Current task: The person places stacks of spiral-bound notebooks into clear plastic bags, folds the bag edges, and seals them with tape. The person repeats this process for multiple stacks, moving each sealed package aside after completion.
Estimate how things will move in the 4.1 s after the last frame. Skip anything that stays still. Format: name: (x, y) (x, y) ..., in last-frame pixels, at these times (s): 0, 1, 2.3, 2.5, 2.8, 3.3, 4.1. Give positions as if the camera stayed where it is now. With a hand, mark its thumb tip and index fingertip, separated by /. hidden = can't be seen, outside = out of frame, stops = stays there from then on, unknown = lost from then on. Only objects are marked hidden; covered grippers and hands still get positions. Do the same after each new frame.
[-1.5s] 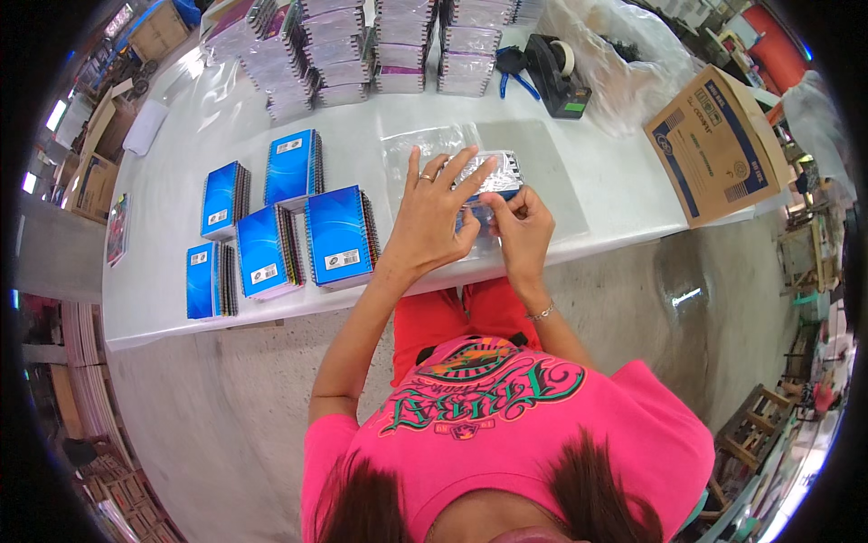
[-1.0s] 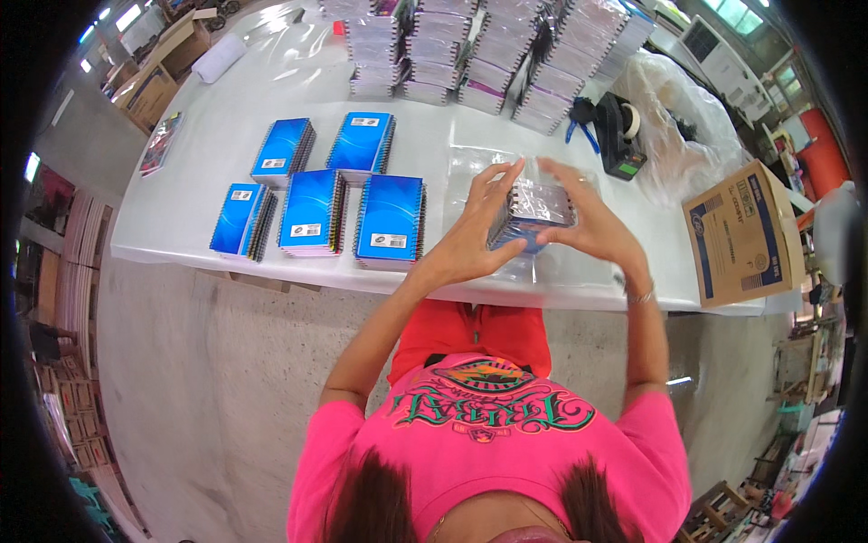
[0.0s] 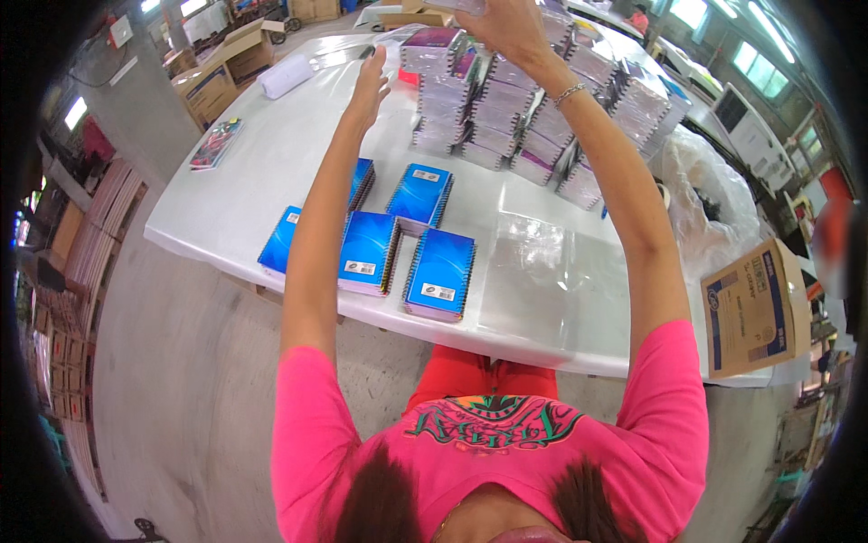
plastic-wrapped notebook bundle: (454, 5) (446, 31) hidden hidden hidden hidden hidden
stack of blue spiral notebooks: (282, 242) (282, 242) (292, 268) (281, 290) (282, 279) (582, 283) (565, 283)
left hand: (382, 46)/(372, 56) (295, 147)/(284, 150) (285, 280)/(290, 279) (270, 303)/(274, 297) (264, 312)/(266, 288) (557, 310)/(547, 258) (569, 312)/(548, 257)
right hand: (443, 10)/outside (442, 56)/(434, 15) (469, 256)/(458, 239) (474, 263)/(464, 246) (456, 319)/(444, 265) (577, 314)/(595, 263) (558, 317)/(573, 271)

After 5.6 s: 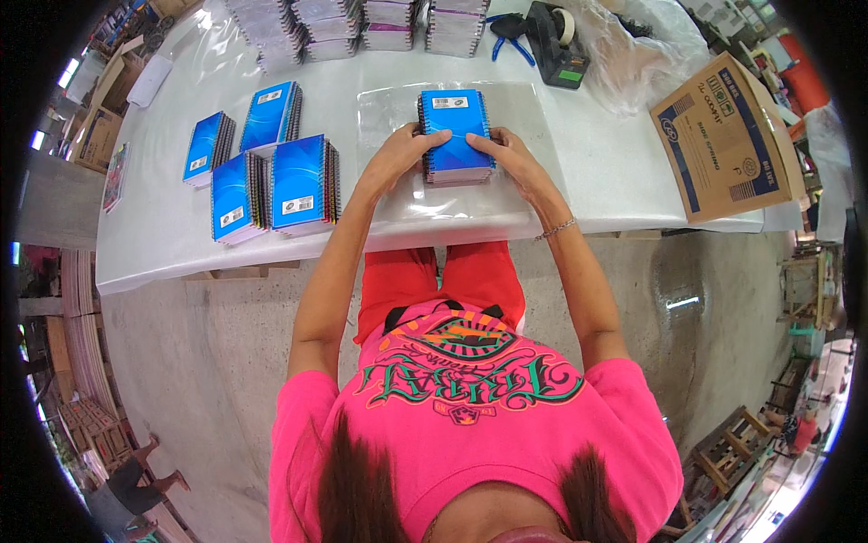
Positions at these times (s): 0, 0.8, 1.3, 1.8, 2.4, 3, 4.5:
left hand: (452, 131)/(434, 133) (449, 127)/(440, 135) (450, 127)/(443, 129) (386, 141)/(362, 127) (380, 137)/(376, 131) (396, 120)/(389, 127) (436, 123)/(440, 115)
right hand: (470, 136)/(481, 137) (471, 132)/(474, 135) (473, 130)/(471, 133) (519, 151)/(533, 138) (536, 136)/(544, 134) (525, 122)/(526, 125) (464, 112)/(470, 118)

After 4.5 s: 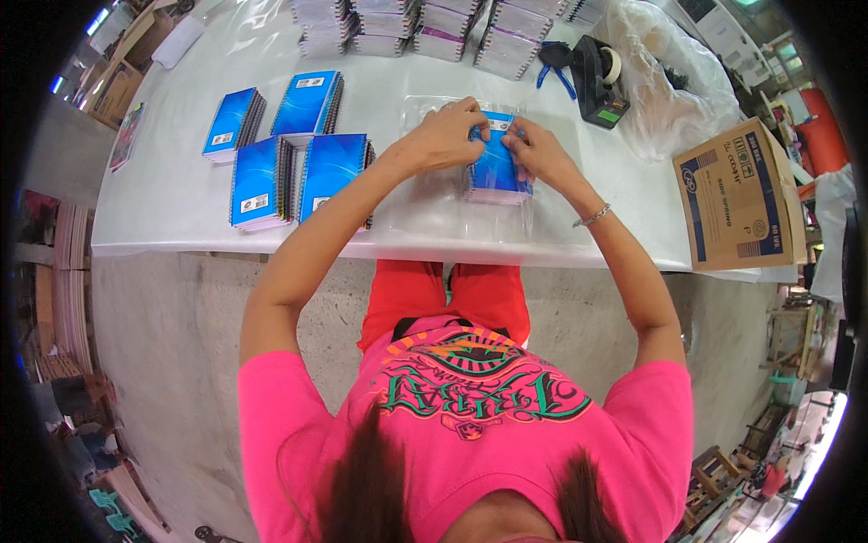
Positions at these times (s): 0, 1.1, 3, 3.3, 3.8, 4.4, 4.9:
stack of blue spiral notebooks: (498, 159) (498, 157) (499, 156) (498, 157) (495, 155) (517, 140) (494, 160)
clear plastic wrapping sheet: (496, 174) (497, 169) (500, 169) (499, 169) (496, 169) (524, 131) (494, 160)
left hand: (477, 144)/(481, 135) (502, 187)/(498, 130) (491, 172)/(487, 136) (490, 171)/(484, 132) (479, 160)/(455, 137) (509, 168)/(461, 91) (484, 154)/(485, 106)
right hand: (506, 137)/(510, 143) (519, 150)/(507, 142) (601, 117)/(601, 126) (486, 143)/(501, 151) (495, 146)/(527, 147) (522, 166)/(562, 109) (536, 153)/(546, 122)

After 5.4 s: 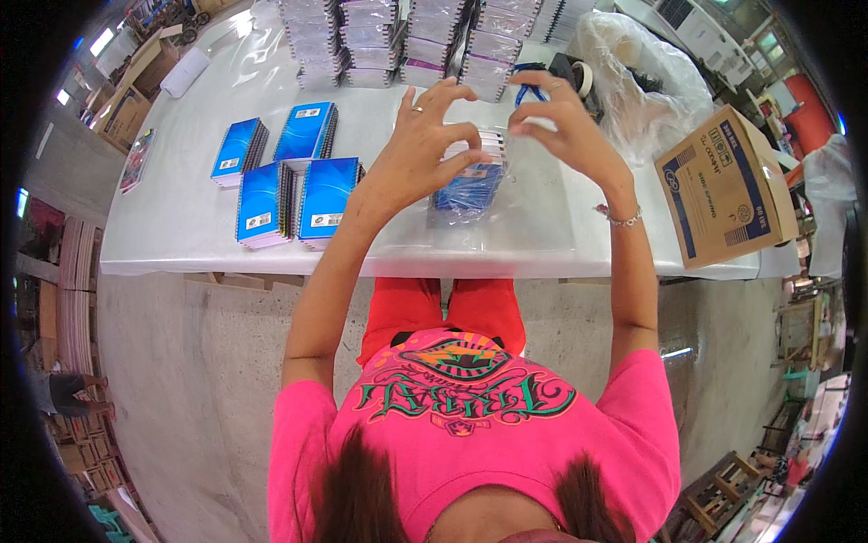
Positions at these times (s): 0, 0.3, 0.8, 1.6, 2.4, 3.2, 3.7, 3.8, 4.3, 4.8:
left hand: (481, 181)/(476, 142) (490, 176)/(481, 145) (479, 154)/(464, 118) (469, 172)/(465, 151) (466, 142)/(467, 134) (471, 172)/(473, 162) (471, 172)/(473, 165) (470, 171)/(472, 164) (465, 177)/(471, 171) (463, 179)/(474, 170)
right hand: (522, 137)/(518, 124) (519, 144)/(517, 127) (530, 118)/(529, 106) (483, 177)/(485, 150) (489, 154)/(480, 133) (598, 107)/(597, 108) (603, 98)/(602, 105) (601, 108)/(599, 114) (570, 150)/(565, 160) (487, 163)/(489, 180)

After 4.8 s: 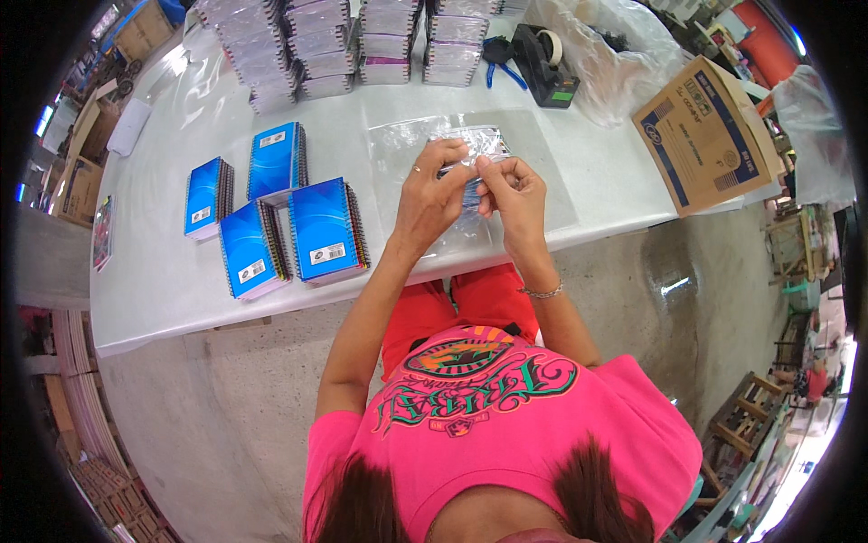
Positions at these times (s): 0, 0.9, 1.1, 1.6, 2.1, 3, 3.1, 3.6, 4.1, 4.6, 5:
stack of blue spiral notebooks: (472, 166) (485, 156) (470, 128) (440, 167) (450, 183) stops
clear plastic wrapping sheet: (472, 162) (486, 154) (478, 124) (437, 161) (444, 173) stops
left hand: (459, 179)/(471, 169) (494, 150)/(474, 89) (446, 153)/(396, 101) (457, 195)/(402, 144) (421, 128)/(413, 74) (437, 124)/(421, 111) (431, 108)/(420, 91) (410, 183)/(372, 147) (442, 187)/(425, 152) (446, 184)/(427, 161) (441, 176)/(435, 168)
right hand: (484, 159)/(488, 175) (448, 224)/(443, 213) (474, 162)/(490, 113) (445, 214)/(450, 141) (452, 119)/(438, 75) (501, 125)/(489, 105) (486, 109)/(471, 86) (507, 175)/(512, 124) (475, 190)/(487, 134) (467, 199)/(466, 152) (455, 172)/(450, 160)

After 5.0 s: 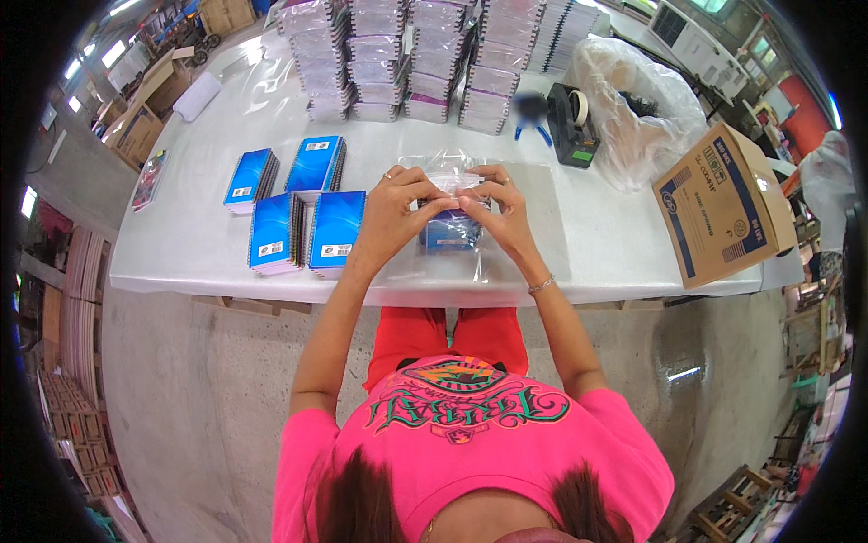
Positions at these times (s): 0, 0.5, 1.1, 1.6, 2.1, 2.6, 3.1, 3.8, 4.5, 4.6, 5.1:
left hand: (447, 205)/(443, 197) (442, 172)/(429, 151) (443, 185)/(445, 177) (446, 223)/(452, 204) (445, 215)/(451, 206) (444, 214)/(447, 211) (443, 213)/(446, 208) (443, 214)/(446, 210) (438, 218)/(443, 213) (438, 218)/(442, 213) (438, 229)/(456, 184)
right hand: (462, 205)/(461, 194) (462, 181)/(455, 159) (458, 211)/(452, 177) (459, 217)/(456, 196) (592, 137)/(593, 150) (586, 125)/(591, 134) (587, 127)/(590, 130) (562, 174)/(556, 180) (457, 206)/(462, 219) stops

